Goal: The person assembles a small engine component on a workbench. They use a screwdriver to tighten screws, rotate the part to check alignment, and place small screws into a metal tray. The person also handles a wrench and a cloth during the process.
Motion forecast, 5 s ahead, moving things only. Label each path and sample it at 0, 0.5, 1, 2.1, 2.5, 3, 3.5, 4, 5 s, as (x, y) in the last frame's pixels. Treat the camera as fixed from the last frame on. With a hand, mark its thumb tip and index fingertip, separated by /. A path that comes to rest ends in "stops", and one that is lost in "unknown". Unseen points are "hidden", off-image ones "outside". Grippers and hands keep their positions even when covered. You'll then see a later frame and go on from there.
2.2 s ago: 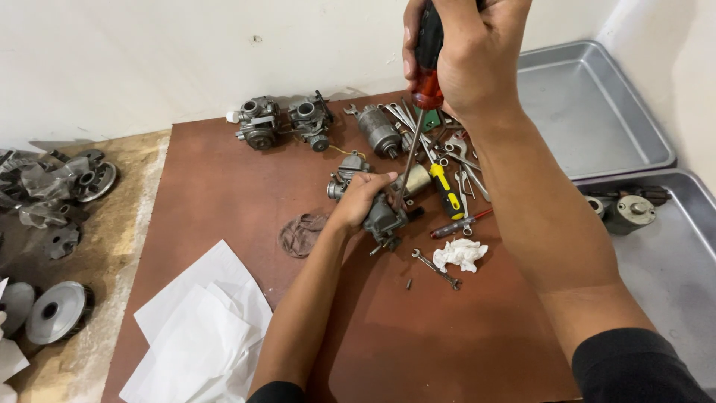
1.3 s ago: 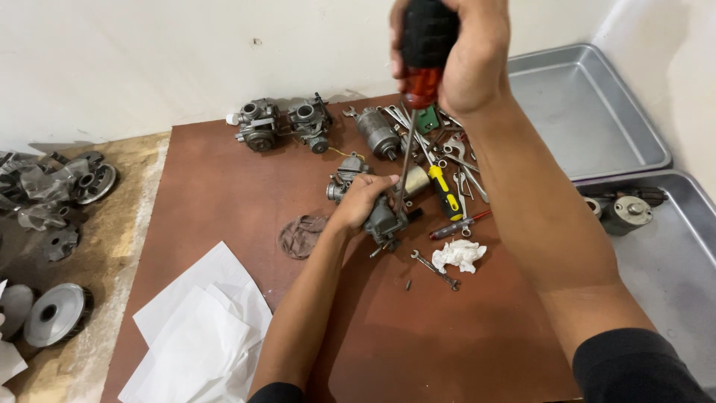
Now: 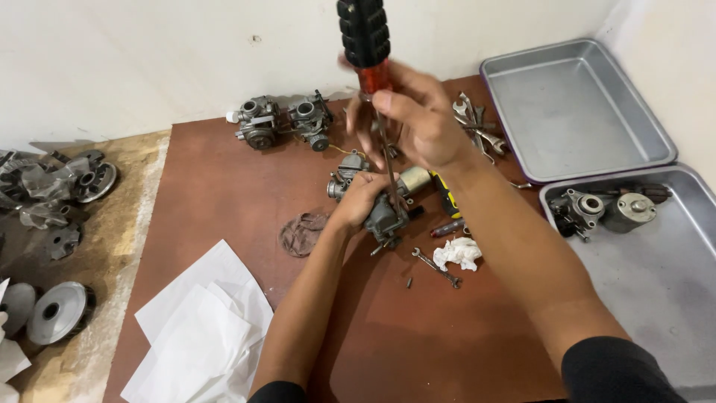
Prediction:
large screwdriver with red and black handle: (375, 81) (366, 94) (360, 105) (369, 101) (366, 100) (364, 105) (372, 97) (365, 101) (383, 117)
right hand: (376, 104)/(347, 48) (369, 133)/(368, 129) (371, 133)/(369, 140) (368, 130)/(369, 128) (367, 131)/(368, 131) (377, 127)/(359, 87) (377, 115)/(390, 1) (371, 94)/outside (385, 50)/(360, 7)

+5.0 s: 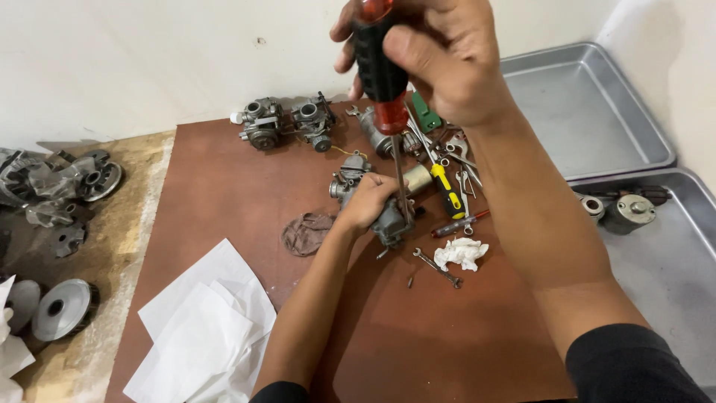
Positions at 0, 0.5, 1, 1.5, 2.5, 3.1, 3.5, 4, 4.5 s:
large screwdriver with red and black handle: (389, 114) (428, 116) (416, 108) (448, 120) (488, 111) (472, 115) (464, 110) (449, 98) (417, 106)
left hand: (402, 183)/(408, 202) (405, 187)/(408, 203) (405, 190)/(399, 210) (403, 187)/(406, 204) (387, 175)/(424, 184) (386, 173)/(426, 196) (390, 175)/(425, 205) (393, 177)/(424, 210) (396, 180)/(414, 217)
right hand: (392, 46)/(367, 2) (410, 47)/(396, 14) (396, 30)/(398, 11) (434, 29)/outside (526, 20)/outside (494, 29)/outside (471, 24)/outside (456, 14)/(455, 30) (398, 38)/(355, 25)

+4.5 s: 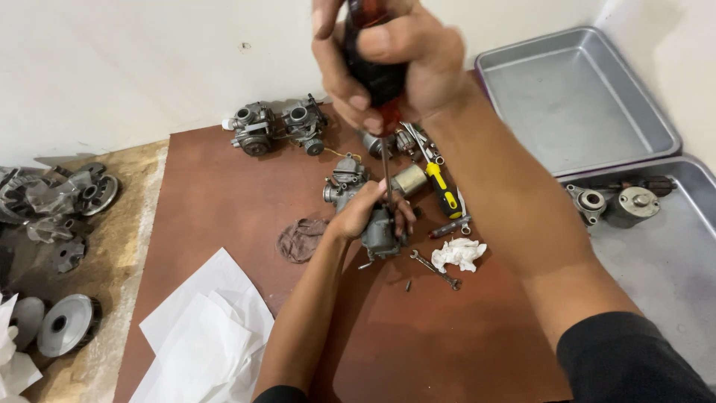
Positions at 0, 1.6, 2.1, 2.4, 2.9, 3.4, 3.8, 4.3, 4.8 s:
large screwdriver with red and black handle: (384, 114) (519, 125) (485, 146) (477, 156) stops
dark grey carburetor: (380, 229) (388, 230) (389, 228) (390, 230) (391, 228) (386, 223) (369, 206) (373, 204) (385, 191)
left hand: (388, 180)/(409, 216) (399, 175)/(422, 210) (398, 172)/(419, 210) (385, 168)/(424, 202) (383, 166)/(426, 198) (379, 160)/(414, 185) (343, 152)/(390, 164) (336, 150)/(379, 146) (281, 144)/(352, 127)
right hand: (369, 42)/(324, 32) (525, 35)/(508, 35) (466, 96)/(476, 85) (460, 130)/(476, 112) (451, 143)/(466, 114) (400, 174)/(400, 160) (365, 227)/(378, 185) (366, 227)/(375, 189) (401, 198)/(389, 158)

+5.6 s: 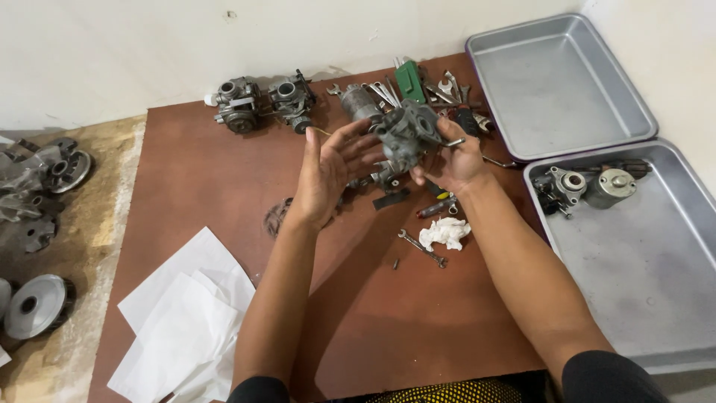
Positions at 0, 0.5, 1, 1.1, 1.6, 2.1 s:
dark grey carburetor: (409, 133) (434, 122) (442, 117) (443, 115) (447, 118) (392, 149)
left hand: (303, 128)/(366, 121) (319, 132)/(383, 131) (328, 136)/(386, 134) (330, 136)/(387, 133) (342, 139)/(388, 134) (357, 134)/(376, 137)
right hand: (445, 116)/(412, 128) (470, 102)/(424, 131) (466, 105)/(426, 136) (467, 107)/(428, 137) (470, 117)/(437, 146) (412, 116)/(394, 135)

